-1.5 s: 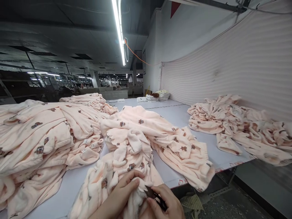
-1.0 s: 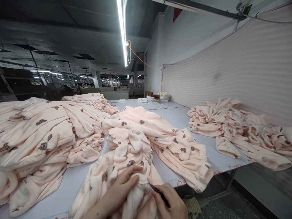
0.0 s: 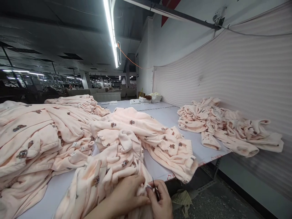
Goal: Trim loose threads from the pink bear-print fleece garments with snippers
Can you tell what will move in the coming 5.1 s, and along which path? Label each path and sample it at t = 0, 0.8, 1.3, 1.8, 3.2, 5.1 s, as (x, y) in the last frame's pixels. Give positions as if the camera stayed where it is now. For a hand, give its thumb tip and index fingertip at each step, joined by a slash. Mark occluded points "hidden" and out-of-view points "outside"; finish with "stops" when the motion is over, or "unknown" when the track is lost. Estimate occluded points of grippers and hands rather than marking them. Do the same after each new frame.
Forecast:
black thread snippers: (156, 192) (145, 187) (144, 184) hidden (149, 182) hidden
bunched pink bear-print fleece pants: (114, 173) (115, 170) (115, 168) (117, 166) (114, 170) (124, 141)
stack of pink bear-print fleece garments: (154, 137) (154, 137) (154, 137) (154, 137) (154, 137) (155, 131)
left hand: (146, 198)/(144, 193) (129, 176)/(129, 174) (130, 176)/(129, 174) (132, 179)/(134, 177) (131, 186)/(132, 182) (132, 147)/(137, 144)
right hand: (150, 186)/(149, 187) (141, 184)/(137, 181) (140, 182)/(137, 180) unknown

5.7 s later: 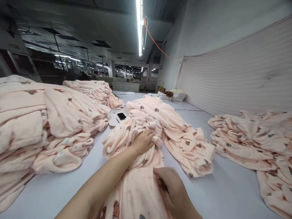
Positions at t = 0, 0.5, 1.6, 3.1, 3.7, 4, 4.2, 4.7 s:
black thread snippers: hidden hidden hidden outside outside (145, 192) (151, 195) outside
bunched pink bear-print fleece pants: (136, 161) (127, 191) outside outside (121, 209) (128, 179) (127, 181) (120, 186)
left hand: (154, 141)/(157, 136) outside outside outside outside (126, 180)/(135, 182) (108, 184)/(118, 181) outside

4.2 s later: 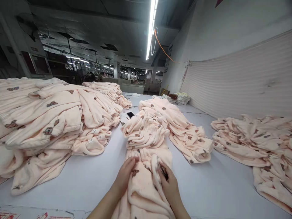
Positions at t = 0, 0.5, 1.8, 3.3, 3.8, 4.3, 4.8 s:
black thread snippers: (164, 172) (158, 191) (159, 177) (170, 197) (158, 208) (165, 205) (162, 185)
left hand: (134, 159)/(139, 160) (133, 191)/(133, 180) (143, 174)/(151, 179) (152, 176)/(151, 178) (127, 168)/(123, 174) (146, 208)/(148, 207) (147, 190)/(156, 193)
right hand: (160, 168)/(160, 162) (157, 194)/(150, 192) (155, 177)/(157, 178) (160, 194)/(158, 189) (150, 208)/(150, 214) (167, 211)/(161, 204) (160, 186)/(164, 191)

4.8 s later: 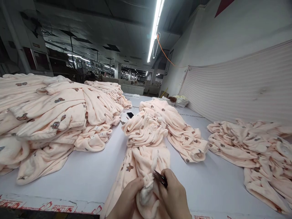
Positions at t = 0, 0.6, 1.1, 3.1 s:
black thread snippers: (160, 178) (160, 193) (159, 202) (162, 194)
left hand: (147, 180)/(155, 183) (147, 178)/(158, 179) (144, 162)/(156, 166) unknown
right hand: (159, 179)/(162, 183) (159, 195)/(156, 187) (149, 209)/(149, 193) (159, 194)/(153, 191)

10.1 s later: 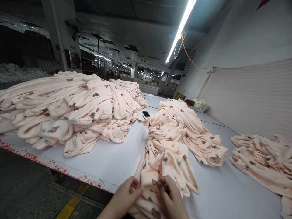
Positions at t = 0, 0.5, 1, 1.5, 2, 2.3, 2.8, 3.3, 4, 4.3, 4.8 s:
black thread snippers: (164, 187) (179, 188) (169, 187) (170, 185) (173, 186) (175, 180) (178, 170) (178, 181) (182, 186) (183, 186) (186, 192)
bunched pink bear-print fleece pants: (164, 161) (166, 158) (165, 157) (165, 156) (165, 155) (166, 154) (166, 154) (166, 154) (167, 158) (167, 162) (166, 159)
left hand: (143, 185)/(141, 184) (155, 187)/(159, 185) (155, 184)/(160, 185) (150, 187)/(156, 187) (155, 185)/(160, 186) (157, 184)/(162, 175) (164, 177)/(169, 180) (162, 170)/(170, 177) (158, 164)/(176, 179) (159, 155)/(174, 166) (168, 170)/(165, 170)
right hand: (160, 183)/(158, 188) (177, 192)/(174, 182) (170, 191)/(165, 180) (169, 186)/(165, 182) (169, 187)/(166, 178) unknown

